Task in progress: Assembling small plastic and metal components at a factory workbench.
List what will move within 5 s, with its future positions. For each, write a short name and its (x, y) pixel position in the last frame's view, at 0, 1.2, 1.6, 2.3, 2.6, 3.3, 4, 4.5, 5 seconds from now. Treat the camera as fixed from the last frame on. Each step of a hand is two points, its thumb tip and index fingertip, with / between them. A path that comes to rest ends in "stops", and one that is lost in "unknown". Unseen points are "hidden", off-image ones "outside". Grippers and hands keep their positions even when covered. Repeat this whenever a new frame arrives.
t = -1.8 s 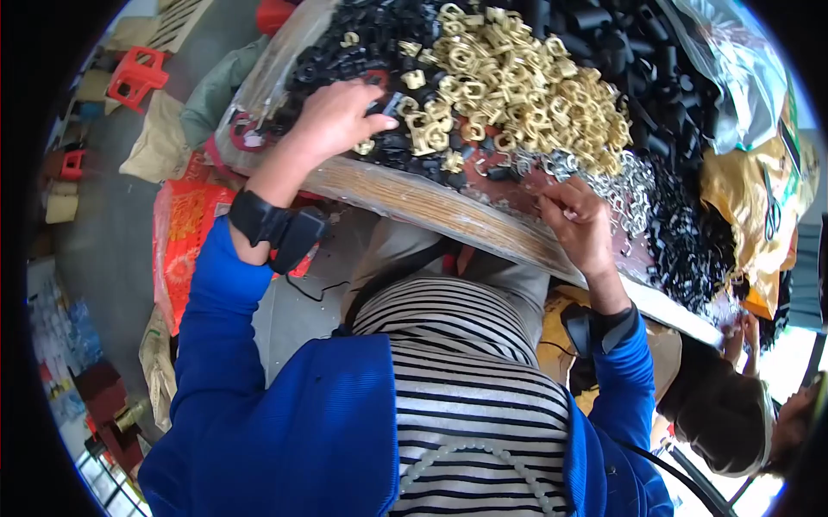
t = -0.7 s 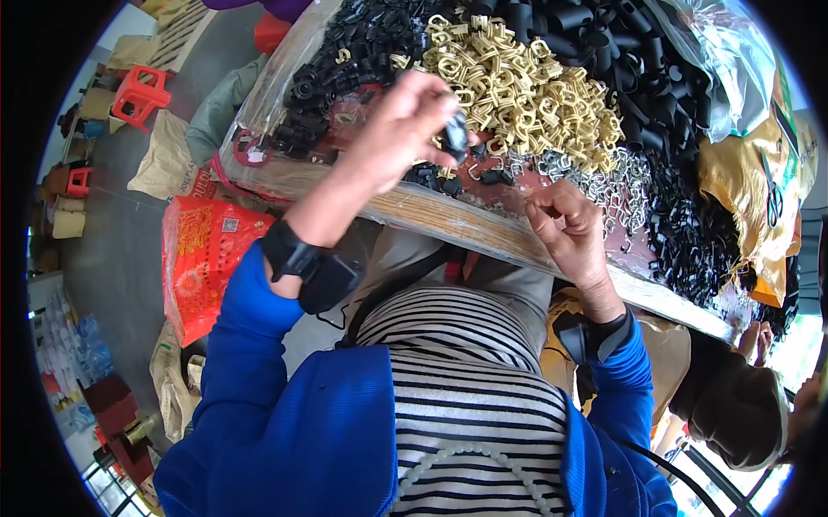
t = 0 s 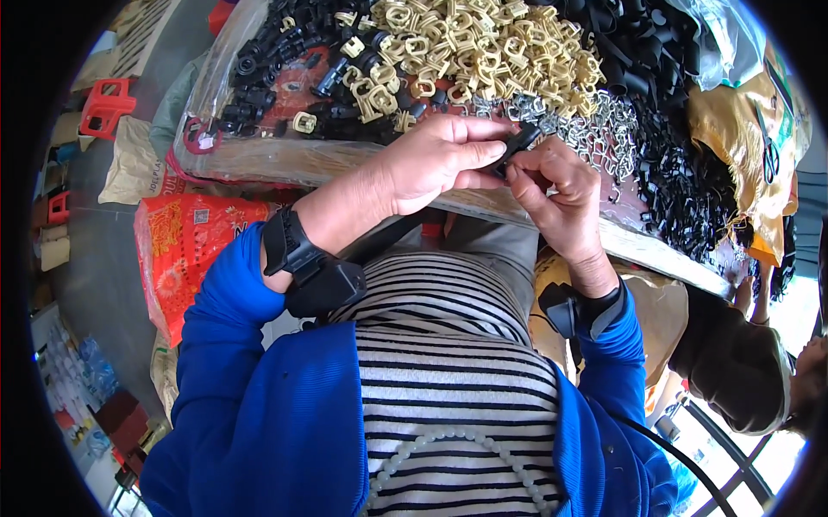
black plastic inner core: (515, 147) (501, 162) (503, 174) (506, 168) (502, 167) (519, 138) (520, 139) (511, 145) (519, 155)
small U-shaped metal clip: hidden hidden hidden hidden hidden (570, 163) (533, 152) (528, 165) (522, 166)
left hand: (502, 137)/(519, 137) (486, 157)/(505, 164) (486, 167)/(502, 172) (487, 162)/(503, 171) (482, 160)/(502, 168) (494, 136)/(517, 140) (501, 138)/(524, 139) (490, 135)/(516, 143) (502, 152)/(518, 151)
right hand: (513, 172)/(518, 168) (518, 196)/(520, 173) (508, 220)/(499, 189) (600, 149)/(604, 140) (590, 145)/(594, 138) (570, 161)/(571, 168) (533, 166)/(535, 172) stops

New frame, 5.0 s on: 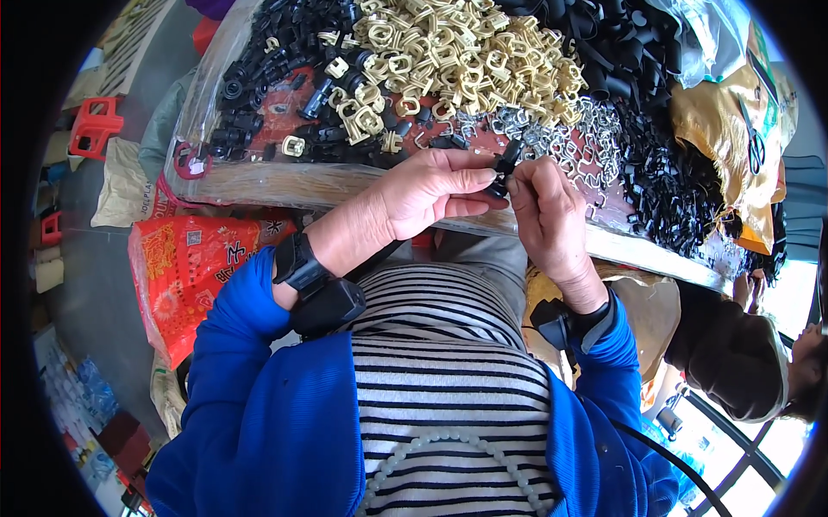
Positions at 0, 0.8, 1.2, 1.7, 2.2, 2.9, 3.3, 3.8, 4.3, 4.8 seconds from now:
black plastic inner core: (503, 171) (424, 140) (398, 126) (426, 119) (445, 129) (442, 134) (437, 136) (457, 175) (420, 101) (370, 111)
beige plastic locking ring: hidden hidden hidden (462, 116) (455, 142) (448, 136) (443, 139) (452, 185) (423, 103) (371, 115)
left hand: (487, 168)/(503, 166) (404, 142)/(424, 143) (378, 133)/(394, 130) (408, 125)/(424, 122) (427, 135)/(443, 132) (428, 132)/(443, 137) (423, 131)/(437, 138) (437, 189)/(440, 180) (404, 95)/(422, 103) (356, 112)/(374, 112)
right hand: (516, 182)/(522, 181) (488, 164)/(491, 157) (457, 110)/(451, 103) (458, 115)/(461, 128) (466, 127)/(458, 125) (445, 123)/(457, 129) (451, 127)/(461, 115) (457, 164)/(457, 153) (468, 160)/(474, 149) (442, 143)/(436, 134)

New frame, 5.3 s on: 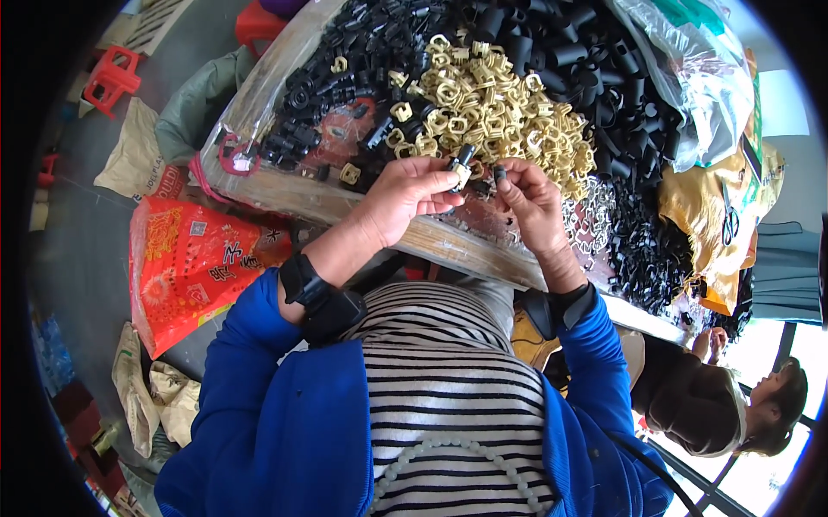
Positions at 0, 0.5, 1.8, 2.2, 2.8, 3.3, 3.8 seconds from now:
black plastic inner core: (459, 168) (508, 171) (493, 156) (492, 158) (506, 188) (495, 185) (510, 202)
beige plastic locking ring: (459, 174) (503, 177) hidden (488, 161) hidden hidden hidden
black handle shell with loop strap: hidden hidden (660, 158) (625, 181) (542, 204) (528, 208) (535, 232)
left hand: (451, 175)/(459, 173) (495, 179)/(503, 180) (484, 156)/(489, 155) (480, 153)/(486, 155) (511, 184)/(513, 181) (514, 210)/(514, 164) (520, 219)/(518, 157)
right hand: (500, 182)/(497, 168) (503, 194)/(518, 172) (659, 160)/(653, 154) (642, 160)/(627, 153) (519, 218)/(539, 185) (505, 229)/(527, 188) (543, 286)/(512, 178)

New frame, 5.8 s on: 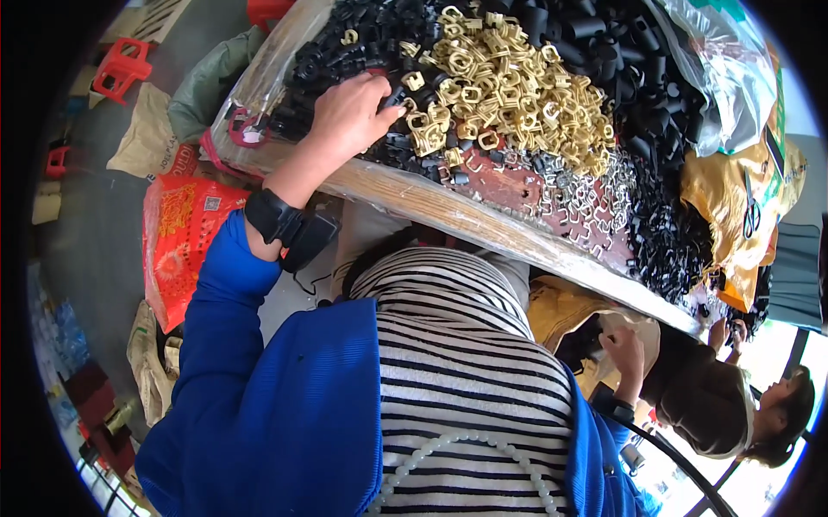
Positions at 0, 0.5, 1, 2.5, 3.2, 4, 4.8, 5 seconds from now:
black plastic inner core: (392, 98) (377, 95) (427, 131) (506, 214) (522, 191) (504, 179) (478, 158) (481, 174)
left hand: (398, 105)/(388, 87) (382, 107)/(371, 85) (447, 147)/(440, 130) (481, 187)/(492, 190) (491, 180)/(504, 187) (461, 165)/(476, 173) (444, 134)/(463, 135) (452, 157)/(468, 158)
right hand: (609, 333)/(616, 329) (519, 205)/(521, 192) (492, 187)/(496, 177) (494, 203)/(497, 196) (553, 226)/(553, 221) (670, 391)/(683, 365) (789, 274)/(816, 273) (609, 326)/(617, 316)

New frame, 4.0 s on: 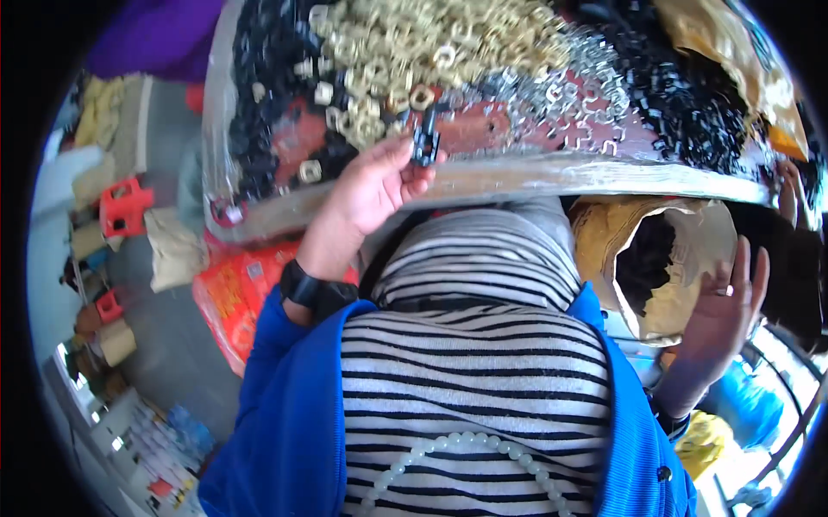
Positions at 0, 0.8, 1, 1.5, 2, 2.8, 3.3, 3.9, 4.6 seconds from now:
black plastic inner core: (426, 138) (382, 131) (405, 139) (469, 143) (465, 135) (494, 123) (496, 122) (503, 132) (511, 141)
small U-shaped metal clip: hidden hidden hidden hidden hidden (564, 117) (516, 131) (522, 145) hidden
left hand: (402, 144)/(424, 141) (363, 130)/(383, 118) (385, 143)/(403, 133) (445, 141)/(470, 131) (444, 138)/(467, 129) (473, 131)/(497, 122) (470, 128)/(502, 119) (474, 131)/(508, 126) (488, 142)/(509, 139)

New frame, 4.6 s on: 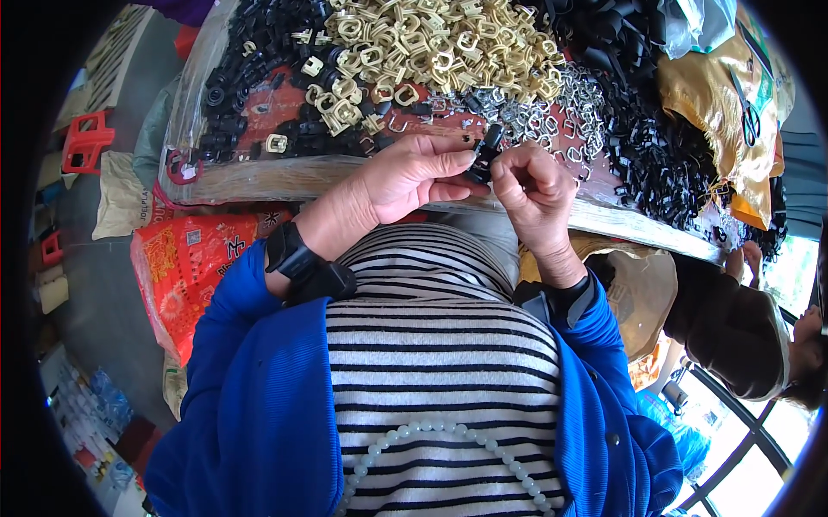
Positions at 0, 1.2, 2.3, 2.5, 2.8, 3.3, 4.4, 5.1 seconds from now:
black plastic inner core: (485, 154) (444, 139) (457, 154) (451, 176) (446, 188) (457, 193) (454, 124) (449, 148)
beige plastic locking ring: hidden hidden (492, 153) (468, 170) (464, 183) (456, 192) (447, 134) (441, 132)
small black plastic button: hidden hidden hidden hidden hidden hidden (453, 134) (452, 153)
left hand: (462, 149)/(482, 151) (429, 143)/(446, 142) (443, 137)/(459, 151) (445, 145)/(457, 171) (444, 157)/(454, 185) (448, 176)/(459, 191) (436, 127)/(448, 121) (444, 131)/(461, 133)
right hand: (495, 166)/(501, 169) (527, 103)/(536, 95) (490, 172)/(485, 130) (477, 192)/(462, 145) (468, 207)/(450, 163) (465, 198)/(453, 162) (461, 135)/(464, 134) (458, 143)/(462, 134)

